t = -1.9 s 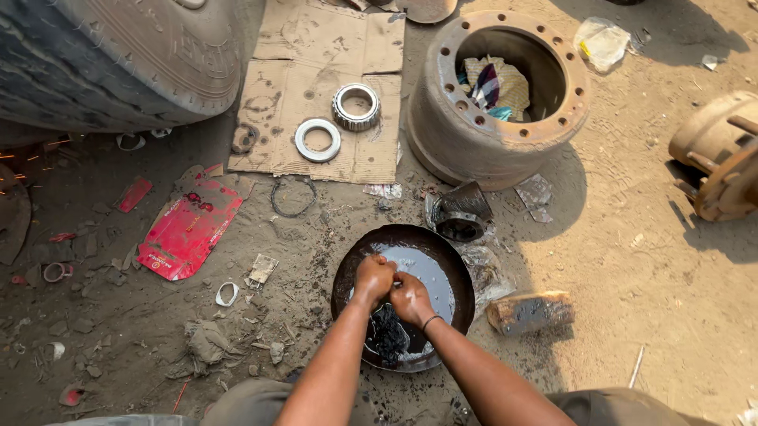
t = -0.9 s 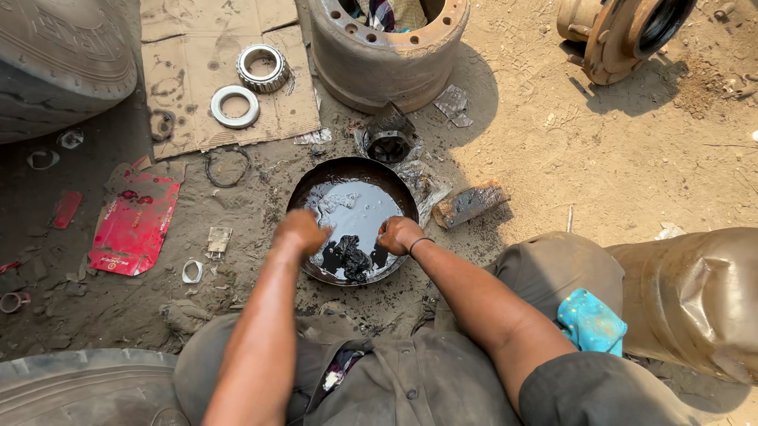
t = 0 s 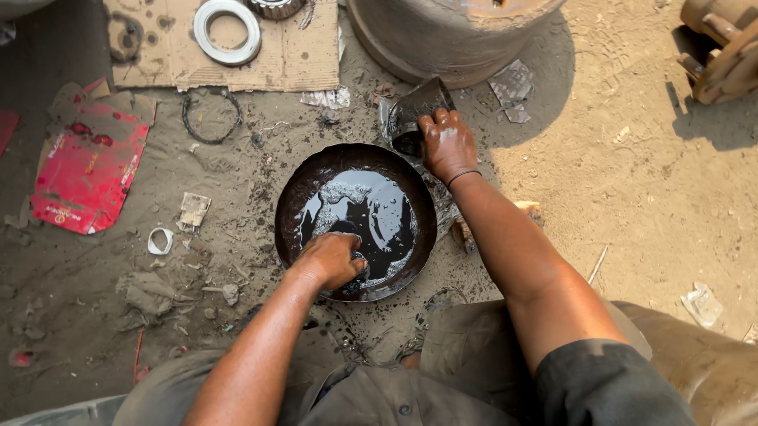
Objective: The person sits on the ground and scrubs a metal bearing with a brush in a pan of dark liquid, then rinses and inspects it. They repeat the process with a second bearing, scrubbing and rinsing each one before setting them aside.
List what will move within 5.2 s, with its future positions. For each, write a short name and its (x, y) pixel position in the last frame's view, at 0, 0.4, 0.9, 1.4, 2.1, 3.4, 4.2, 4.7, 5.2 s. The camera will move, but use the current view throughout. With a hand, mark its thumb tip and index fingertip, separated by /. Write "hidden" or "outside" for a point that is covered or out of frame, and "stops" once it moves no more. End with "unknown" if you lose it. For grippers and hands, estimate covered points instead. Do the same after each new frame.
dark oily rag: (352, 272) (353, 274) (354, 276) (357, 279) (362, 277) (356, 291) (356, 289) (354, 281) (354, 281)
large tapered roller bearing: hidden (403, 133) (403, 133) (403, 133) (403, 133) (409, 126) (428, 116) (417, 175) (380, 417)
dark metal cylindrical sleeve: (424, 103) (424, 103) (424, 103) (428, 116) (452, 132) (467, 198) stops
small greasy metal ring: (410, 143) (421, 148) (445, 184) stops
crumpled clear plastic sheet: (436, 189) (436, 189) (436, 189) (436, 189) (436, 189) (436, 189) (436, 189) (454, 98) (452, 119)
left hand: (366, 264)/(355, 245) (362, 261)/(353, 245) (363, 265)/(353, 252) (363, 270)/(351, 256) (366, 270)/(353, 259) (364, 266)/(352, 256) (362, 266)/(350, 255) (377, 234)/(358, 207) (301, 335)/(368, 347)
right hand: (428, 138)/(425, 123) (439, 156)/(443, 147) (456, 197)/(475, 195) (451, 118)/(466, 110) (467, 118)/(472, 119) (417, 151)/(419, 146) (438, 111)/(441, 114) (453, 148)/(464, 158) (437, 303)/(399, 312)

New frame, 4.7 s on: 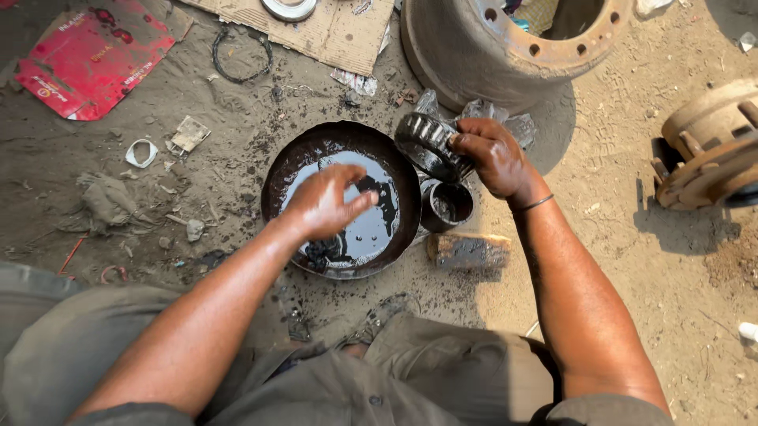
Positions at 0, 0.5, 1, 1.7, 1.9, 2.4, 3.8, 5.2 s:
dark oily rag: (322, 252) (322, 252) (322, 252) (320, 252) (353, 236) (363, 228) (402, 184) (390, 216)
large tapered roller bearing: (431, 147) (352, 309) (300, 262) (326, 203) (328, 201) (330, 199) (361, 219) (345, 216)
crumpled clear plastic sheet: (468, 115) (462, 143) stops
left hand: (374, 195)/(362, 169) (299, 229)/(352, 264) (282, 208)/(309, 221) (312, 166)/(328, 175) (316, 168)/(333, 174) (321, 167)/(337, 182) (341, 159)/(369, 161) (297, 167)/(333, 188)
right hand: (462, 143)/(467, 157) (420, 251)/(385, 249) (409, 232)/(417, 227) (326, 271)/(318, 247) (356, 261)/(359, 251) (366, 248)/(357, 228) (396, 179)/(400, 178) (400, 197)/(394, 193)

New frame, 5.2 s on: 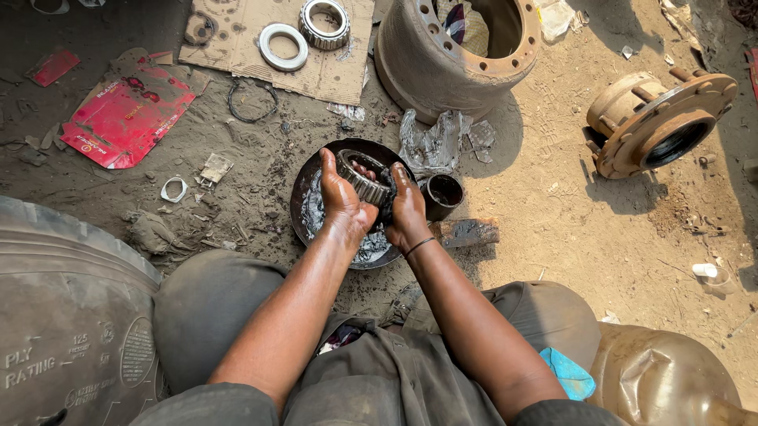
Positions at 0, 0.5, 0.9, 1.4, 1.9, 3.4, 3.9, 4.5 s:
dark oily rag: (391, 195) (412, 174) (425, 180) (419, 186) (377, 167) (406, 154) (396, 152) (393, 183)
large tapered roller bearing: (365, 178) (377, 159) (387, 169) (375, 172) (365, 182) (379, 176) (367, 165) (362, 186)
left hand: (320, 147)/(349, 162) (318, 131)/(355, 161) (339, 134)/(363, 142) (348, 138)/(356, 175) (343, 142)/(346, 146) (352, 154)/(362, 151) (394, 192)/(394, 173) (371, 177)/(375, 183)
right hand: (400, 169)/(392, 172) (410, 154)/(396, 154) (423, 152)/(411, 157) (431, 155)/(418, 163) (377, 186)/(385, 144) (400, 150)/(397, 151) (383, 156)/(398, 143) (385, 181)/(382, 186)

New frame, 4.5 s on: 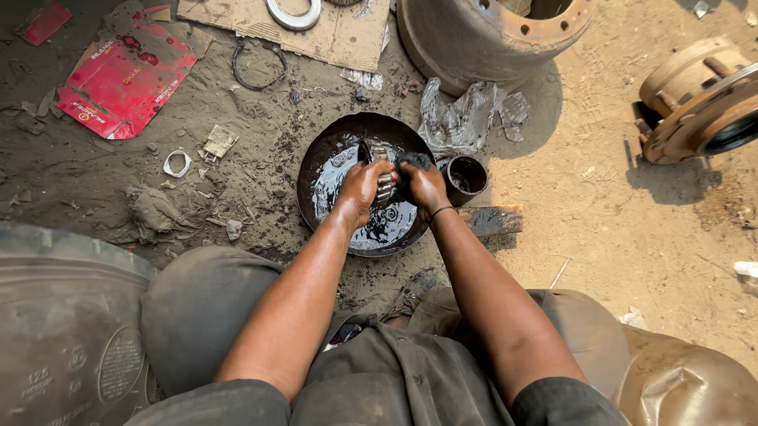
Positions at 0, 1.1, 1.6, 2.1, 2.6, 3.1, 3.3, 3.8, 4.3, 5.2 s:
dark oily rag: (411, 166) (408, 184) (364, 187) (365, 196) (406, 175) (384, 181) (396, 162) (408, 198) (420, 166) (426, 151)
large tapered roller bearing: (378, 173) (359, 204) (350, 206) (360, 198) (361, 210) (372, 194) (382, 187) (408, 189) (390, 179) (387, 163)
left hand: (388, 163)/(392, 170) (338, 174)/(337, 190) (342, 182)/(341, 190) (353, 181)/(349, 191) (350, 181)/(345, 201) (365, 169)/(365, 194) (372, 147)/(378, 174) (420, 139)/(389, 176) (377, 116)/(370, 154) (359, 133)/(366, 137)
right hand: (402, 164)/(399, 168) (401, 206)/(405, 181) (367, 198)/(359, 169) (373, 204)/(376, 203) (398, 212)/(400, 176) (381, 183)/(387, 174) (387, 164)/(395, 153) (402, 141)/(414, 134) (429, 165)/(408, 146) (405, 144)/(428, 150)

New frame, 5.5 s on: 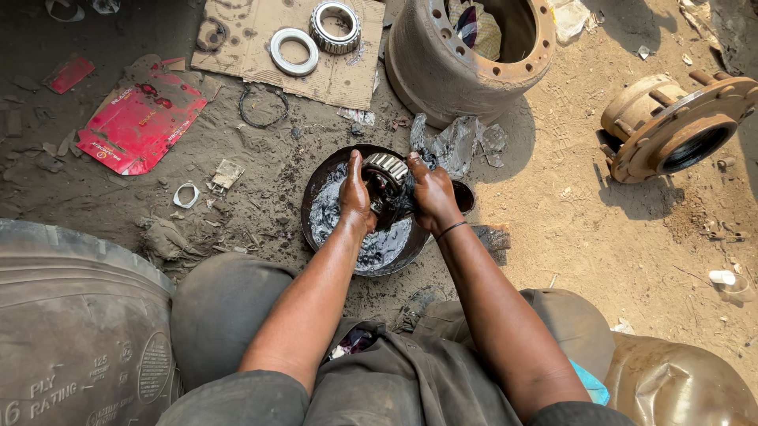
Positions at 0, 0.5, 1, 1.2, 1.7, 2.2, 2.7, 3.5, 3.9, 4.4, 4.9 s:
dark oily rag: (418, 172) (422, 167) (429, 194) (409, 205) (408, 204) (386, 217) (361, 232) (404, 200) (384, 222) (402, 168) (422, 177)
large tapered roller bearing: (386, 183) (386, 176) (397, 185) (375, 193) (360, 217) (358, 217) (365, 215) (359, 220) (357, 220) (385, 182) (395, 181)
left hand: (355, 153)/(357, 158) (355, 156)/(356, 163) (377, 159)/(385, 166) (365, 171)/(375, 186) (353, 194)/(361, 201) (342, 193)/(338, 207) (359, 194)/(346, 211) (345, 198)/(350, 210) (345, 192)/(346, 210) (376, 157)/(390, 161) (382, 159)/(393, 160)
right hand: (417, 160)/(419, 170) (407, 166)/(419, 161) (431, 173)/(433, 194) (404, 199)/(420, 201) (397, 231)/(395, 201) (383, 225)/(384, 221) (363, 240)/(358, 226) (405, 232)/(401, 200) (387, 220)/(387, 207) (392, 165)/(401, 157) (401, 172)/(410, 170)

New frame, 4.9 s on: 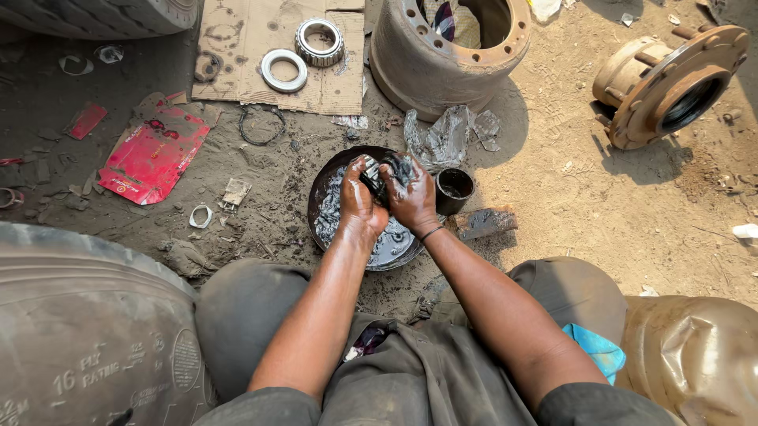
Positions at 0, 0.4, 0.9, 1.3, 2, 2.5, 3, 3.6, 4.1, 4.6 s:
dark oily rag: (398, 169) (414, 177) (407, 169) (410, 183) (431, 175) (452, 167) (444, 163) (442, 161) (387, 189) (398, 180)
large tapered roller bearing: (375, 179) (387, 190) (387, 193) (391, 185) (413, 190) (407, 175) (403, 175) (405, 181) (383, 200) (390, 199)
left hand: (360, 161)/(371, 160) (360, 167)/(381, 163) (366, 166)/(405, 164) (368, 163)/(393, 160) (403, 160)/(399, 172) (361, 148)/(383, 141) (374, 146)/(383, 142) (388, 146)/(394, 159) (380, 150)/(396, 154) (383, 149)/(403, 153)
right hand: (378, 168)/(386, 165) (416, 157)/(407, 153) (395, 169)/(414, 157) (410, 176)/(410, 174) (408, 184)/(425, 155) (438, 166)/(431, 162) (432, 163)/(458, 145) (436, 171)/(439, 156) (393, 183)/(381, 185) (391, 188)/(386, 173)

